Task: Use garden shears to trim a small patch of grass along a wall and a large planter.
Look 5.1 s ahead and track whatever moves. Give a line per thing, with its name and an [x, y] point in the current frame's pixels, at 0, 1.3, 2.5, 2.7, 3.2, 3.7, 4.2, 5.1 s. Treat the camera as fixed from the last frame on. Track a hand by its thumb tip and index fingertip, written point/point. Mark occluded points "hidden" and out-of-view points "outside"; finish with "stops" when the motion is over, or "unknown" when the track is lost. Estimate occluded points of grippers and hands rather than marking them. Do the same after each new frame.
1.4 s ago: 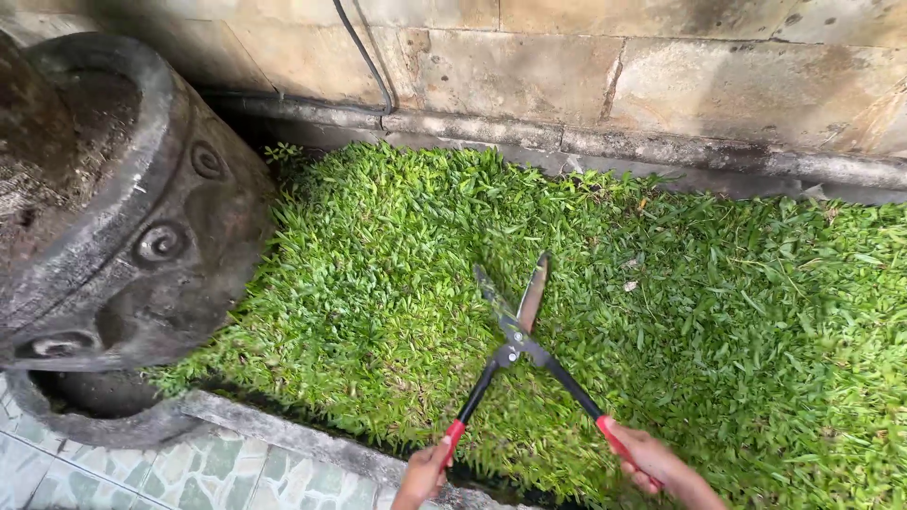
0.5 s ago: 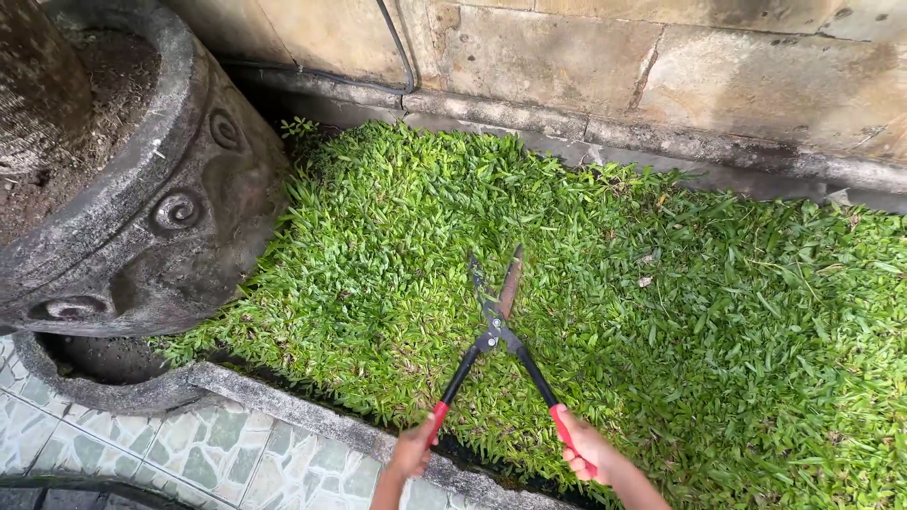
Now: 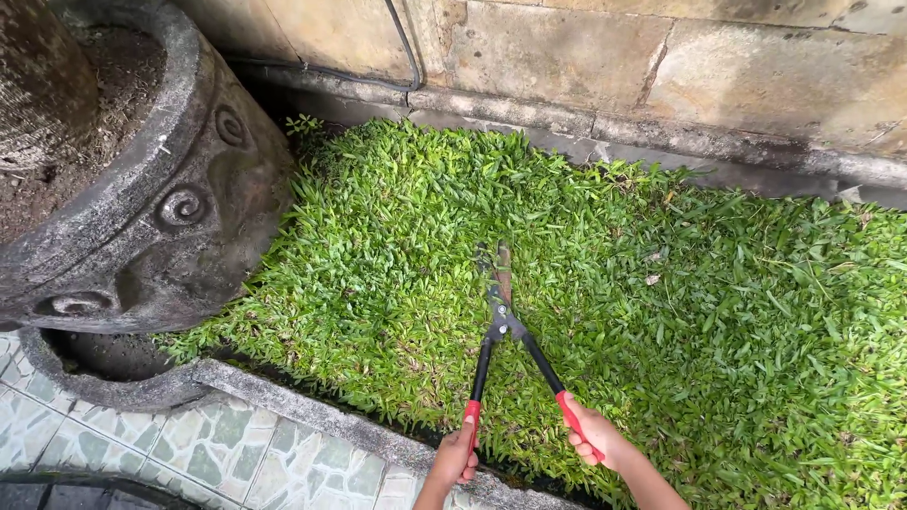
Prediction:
garden shears with red and black handles: [503, 317] [478, 313] [494, 332] [494, 326] [497, 327] [493, 303] [482, 291] [512, 282]
left hand: [466, 417]/[473, 444] [445, 399]/[449, 428] [456, 412]/[453, 447] [454, 410]/[452, 444] [418, 393]/[416, 420] [418, 372]/[413, 398] [409, 355]/[402, 381] [441, 353]/[438, 380]
right hand: [566, 394]/[568, 425] [525, 381]/[525, 413] [532, 407]/[531, 444] [534, 402]/[531, 438] [562, 405]/[563, 441] [556, 386]/[555, 413] [513, 373]/[511, 400] [577, 363]/[579, 390]

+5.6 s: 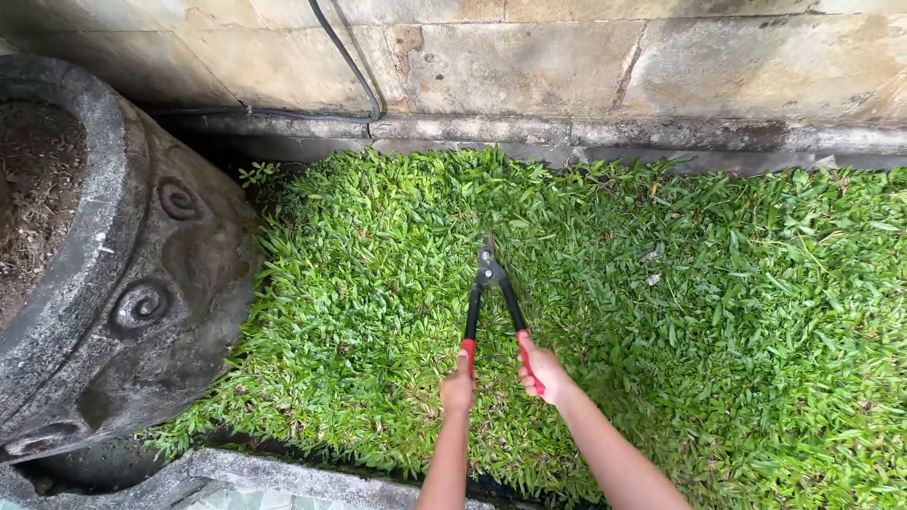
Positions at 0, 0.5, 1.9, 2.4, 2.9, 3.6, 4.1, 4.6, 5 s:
garden shears with red and black handles: [488, 266] [510, 264] [474, 240] [465, 231] [487, 239] [483, 248] [479, 252] [472, 314] [463, 298]
left hand: [462, 353]/[473, 382] [449, 338]/[449, 367] [408, 309]/[410, 338] [411, 293]/[415, 322] [426, 302]/[428, 332] [427, 319]/[429, 346] [454, 351]/[462, 374] [415, 410]/[424, 433] [453, 408]/[466, 424]
right hand: [527, 334]/[526, 360] [583, 326]/[590, 355] [555, 292]/[557, 320] [519, 289]/[514, 312] [559, 292]/[559, 319] [551, 307]/[553, 333] [545, 323]/[549, 350] [559, 372]/[566, 401] [534, 364]/[539, 391]

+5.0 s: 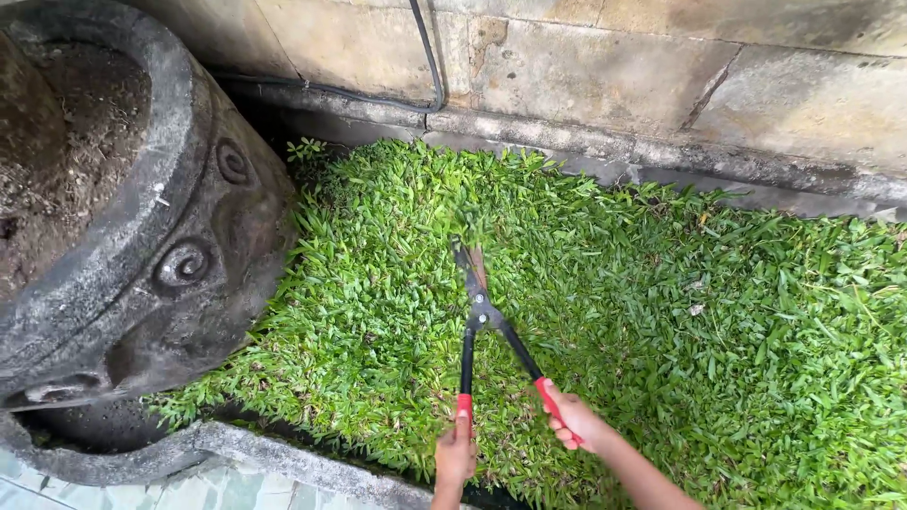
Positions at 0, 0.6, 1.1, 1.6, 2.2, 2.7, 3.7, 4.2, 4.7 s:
garden shears with red and black handles: [480, 307] [481, 284] [495, 269] [478, 251] [475, 273] [524, 330] [534, 305] [563, 330] [585, 310]
left hand: [457, 418]/[468, 437] [467, 385]/[478, 407] [472, 352]/[479, 378] [456, 328]/[463, 352] [455, 361]/[462, 385] [451, 406]/[450, 433] [490, 410]/[494, 434] [502, 420]/[501, 447] [511, 393]/[510, 420]
right hand: [547, 384]/[549, 413] [545, 353]/[551, 381] [540, 336]/[543, 364] [520, 318]/[518, 345] [522, 343]/[521, 372] [598, 416]/[593, 441] [594, 397]/[597, 426] [624, 431]/[621, 458] [671, 404]/[669, 434]

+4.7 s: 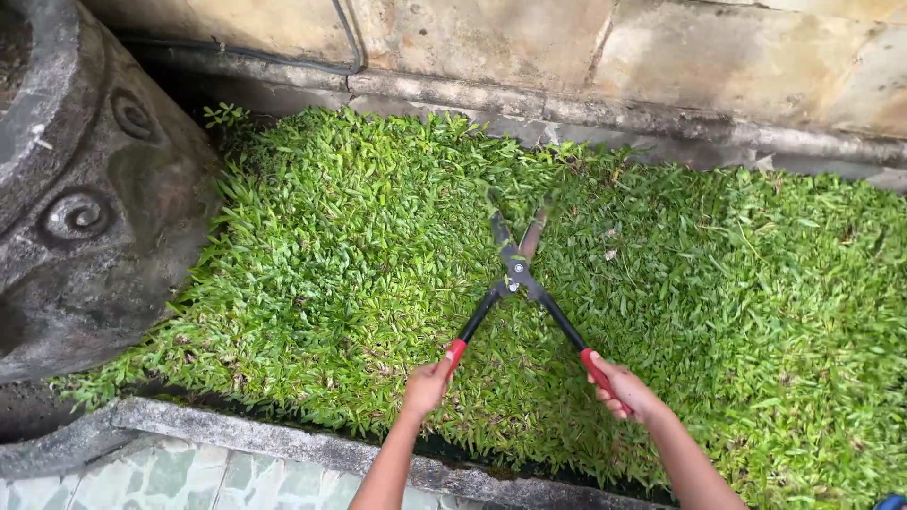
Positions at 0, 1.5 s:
garden shears with red and black handles: [517, 275] [423, 258]
left hand: [450, 357]/[450, 383] [380, 358]/[392, 379]
right hand: [593, 355]/[593, 383] [509, 307]/[515, 336]

